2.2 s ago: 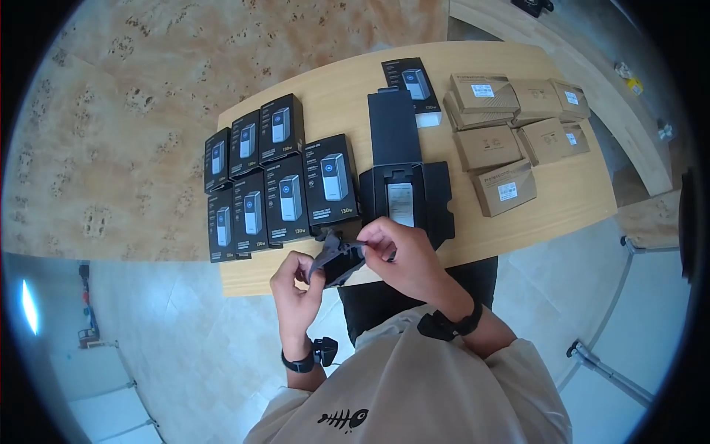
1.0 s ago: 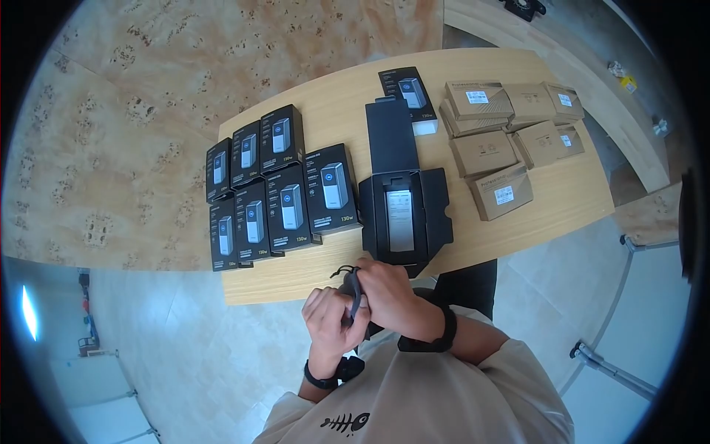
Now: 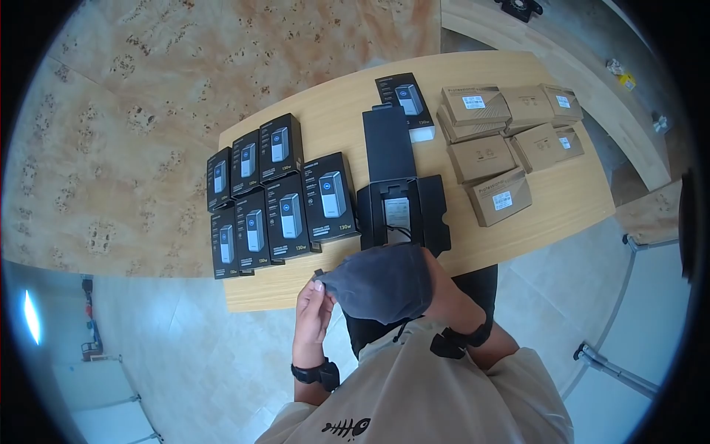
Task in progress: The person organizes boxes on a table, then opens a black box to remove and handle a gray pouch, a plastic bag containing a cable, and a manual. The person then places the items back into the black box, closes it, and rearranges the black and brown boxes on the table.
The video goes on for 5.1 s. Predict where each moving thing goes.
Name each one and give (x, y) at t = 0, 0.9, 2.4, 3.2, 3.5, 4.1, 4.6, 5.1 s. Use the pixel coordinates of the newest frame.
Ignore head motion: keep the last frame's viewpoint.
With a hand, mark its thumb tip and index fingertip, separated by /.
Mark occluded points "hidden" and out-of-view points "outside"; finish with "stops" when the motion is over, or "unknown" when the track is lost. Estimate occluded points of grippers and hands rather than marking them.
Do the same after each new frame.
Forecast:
gray drawstring pouch: (379, 283) (290, 219) (299, 217) stops
clear plastic bag: hidden (416, 232) (364, 263) (368, 276) (369, 279) (371, 274) (368, 274) (377, 281)
coiled black cable: hidden (409, 226) hidden hidden hidden (371, 273) (366, 273) (379, 283)
left hand: (314, 282)/(329, 272) (235, 216)/(247, 216) (368, 280)/(363, 278) (371, 283)/(367, 280) (366, 285)/(363, 284) (357, 286)/(350, 287) (356, 284)/(350, 285) (383, 298)/(377, 299)
right hand: (375, 309)/(371, 260) (443, 228)/(442, 222) (370, 270)/(372, 264) (375, 276)/(378, 271) (375, 280)/(379, 273) (382, 277)/(390, 266) (384, 278)/(388, 269) (385, 293)/(389, 283)

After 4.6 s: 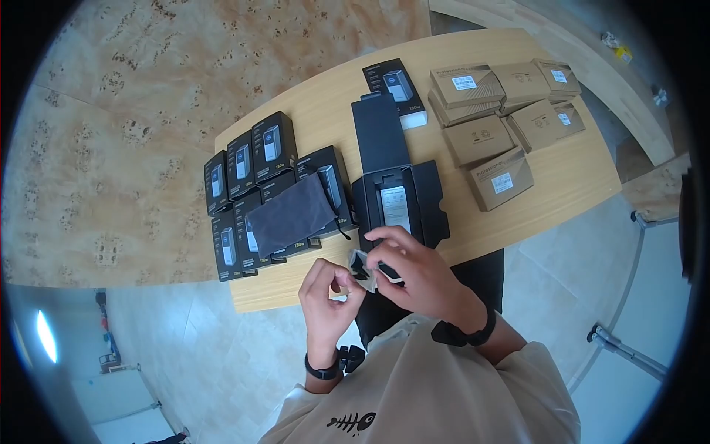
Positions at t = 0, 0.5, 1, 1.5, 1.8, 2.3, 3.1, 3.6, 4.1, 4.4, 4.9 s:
clear plastic bag: (362, 269) (374, 275) (381, 283) (371, 263) (369, 258) (375, 270) (396, 290) (393, 293) stops
coiled black cable: (359, 268) (374, 277) (388, 287) (406, 245) (417, 229) (415, 234) (407, 251) (405, 255) (402, 261) stops
left hand: (352, 279)/(345, 281) (380, 292)/(374, 294) (366, 288)/(358, 260) (358, 275)/(353, 264) (354, 269)/(348, 259) (365, 284)/(357, 258) (388, 286)/(402, 270) (388, 283)/(399, 272) (389, 278)/(398, 272) (387, 276)/(401, 267) (384, 271)/(401, 268)
right hand: (378, 272)/(380, 263) (383, 286)/(387, 277) (397, 288)/(394, 276) (416, 245)/(412, 240) (437, 210)/(429, 211) (440, 209)/(430, 216) (418, 230)/(416, 232) (411, 234)/(414, 237) (403, 249)/(407, 246) (398, 251)/(398, 238) (396, 257)/(396, 242)

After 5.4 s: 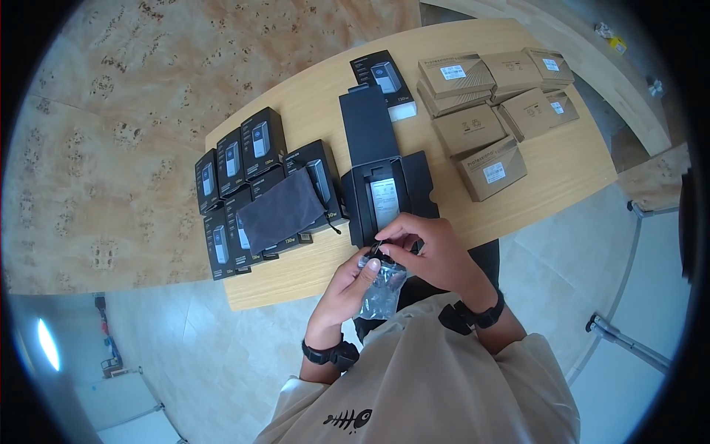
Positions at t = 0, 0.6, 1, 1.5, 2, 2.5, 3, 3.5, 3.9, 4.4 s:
clear plastic bag: (380, 289) (382, 281) (375, 277) (371, 273) (372, 264) (375, 262) (369, 268) (375, 271) (376, 268) (383, 266)
coiled black cable: (384, 262) (383, 270) (377, 272) (374, 273) (375, 266) (380, 265) hidden hidden hidden hidden
left hand: (373, 259)/(391, 255) (378, 259)/(389, 251) (370, 256)/(382, 245) (366, 258)/(378, 243) (359, 256)/(369, 240) (357, 259)/(353, 259) (367, 268)/(361, 265) (376, 274)/(370, 270) (369, 272)/(362, 268) (370, 278)/(362, 270)
right hand: (385, 250)/(381, 237) (385, 252)/(378, 246) (386, 258)/(374, 251) (383, 265)/(378, 255) (390, 256)/(392, 245) (392, 248)/(393, 241) (387, 258)/(388, 252) (381, 275)/(386, 264) (390, 269)/(394, 259) (395, 263)/(401, 258)

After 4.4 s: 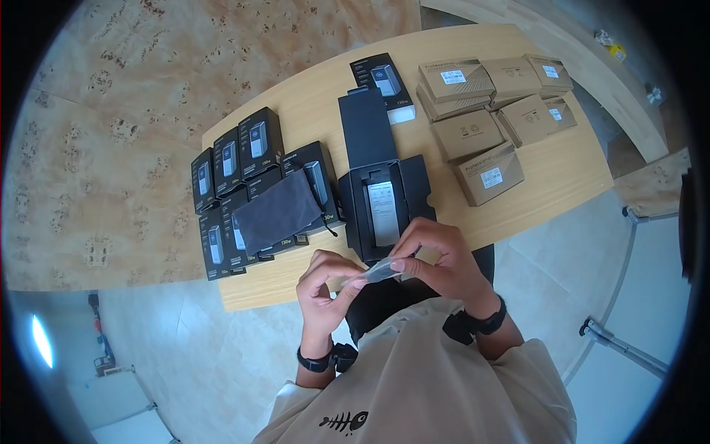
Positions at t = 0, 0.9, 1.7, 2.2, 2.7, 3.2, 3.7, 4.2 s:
clear plastic bag: (380, 270) (374, 273) (350, 297) (351, 300) (357, 311) (364, 307) (363, 285) (375, 219)
left hand: (368, 281)/(359, 274) (364, 279)/(355, 277) (340, 309)/(333, 305) (341, 309)/(334, 307) (349, 318)/(342, 315) (355, 315)/(349, 310) (347, 286)/(340, 285) (315, 257)/(323, 248)
right hand: (393, 267)/(399, 262) (389, 271)/(394, 265) (381, 212)/(384, 209) (383, 213)/(388, 213) (386, 215)/(386, 208) (385, 216)/(386, 207) (369, 285)/(364, 260) (386, 226)/(390, 222)

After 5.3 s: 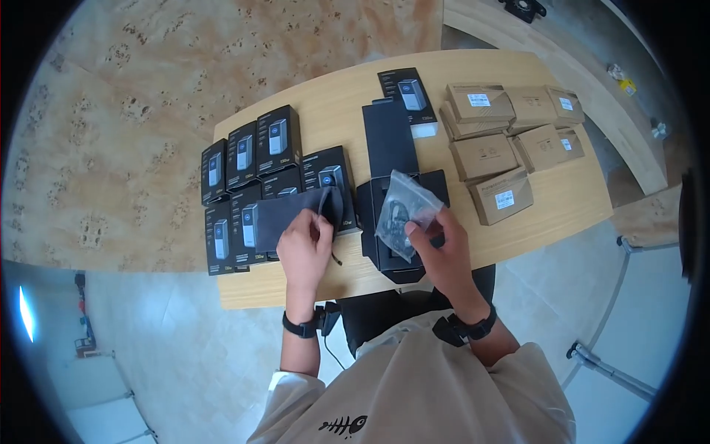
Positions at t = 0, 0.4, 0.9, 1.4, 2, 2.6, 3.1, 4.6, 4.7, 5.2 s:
gray drawstring pouch: (297, 216) (317, 231) (327, 253) (338, 314) (406, 227) (401, 215) (395, 211) (395, 203) (395, 203) (401, 198)
clear plastic bag: (406, 214) (375, 220) (338, 253) hidden hidden hidden hidden hidden hidden hidden
coiled black cable: (401, 222) (362, 231) hidden hidden hidden hidden hidden hidden hidden hidden
left hand: (323, 217)/(318, 227) (338, 247)/(333, 257) (324, 268)/(323, 277) (304, 319)/(307, 330) (388, 277)/(379, 241) (394, 270)/(388, 241) (395, 270)/(392, 249) (382, 250)/(380, 229) (381, 242)/(377, 216) (408, 232)/(408, 211)
right hand: (406, 226)/(417, 217) (358, 235)/(369, 232) (348, 287)/(354, 275) (384, 300)/(376, 253) (422, 217)/(425, 198) (428, 225)/(429, 196) (414, 251)/(417, 234) (420, 252)/(415, 238) (418, 252)/(414, 240) (422, 241)/(420, 235)

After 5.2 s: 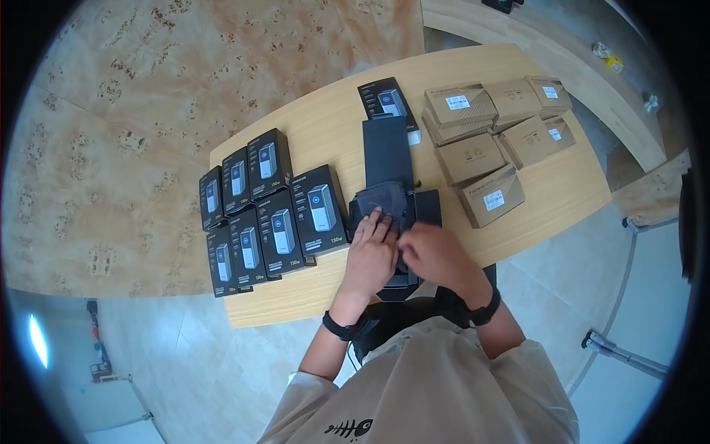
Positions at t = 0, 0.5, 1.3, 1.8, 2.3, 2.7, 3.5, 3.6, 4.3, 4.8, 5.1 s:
gray drawstring pouch: (387, 211) (391, 231) (394, 219) (397, 233) (403, 232) (400, 240) hidden hidden hidden hidden hidden
left hand: (397, 243)/(396, 223) (395, 253)/(395, 229) (402, 257)/(402, 233) (394, 252)/(390, 218) (402, 252)/(400, 224) (363, 283)/(354, 287) (409, 279)/(408, 258) (407, 278)/(408, 259) (405, 282)/(383, 249) (394, 290)/(370, 255) (394, 286)/(386, 259)
right hand: (410, 251)/(408, 245) (408, 234)/(397, 213) (408, 242)/(400, 222) (406, 251)/(402, 234) (438, 232)/(432, 219) (431, 247)/(428, 237) (419, 252)/(419, 240) (425, 224)/(424, 203) (433, 260)/(430, 224) (412, 287)/(413, 255) (414, 283)/(414, 267)

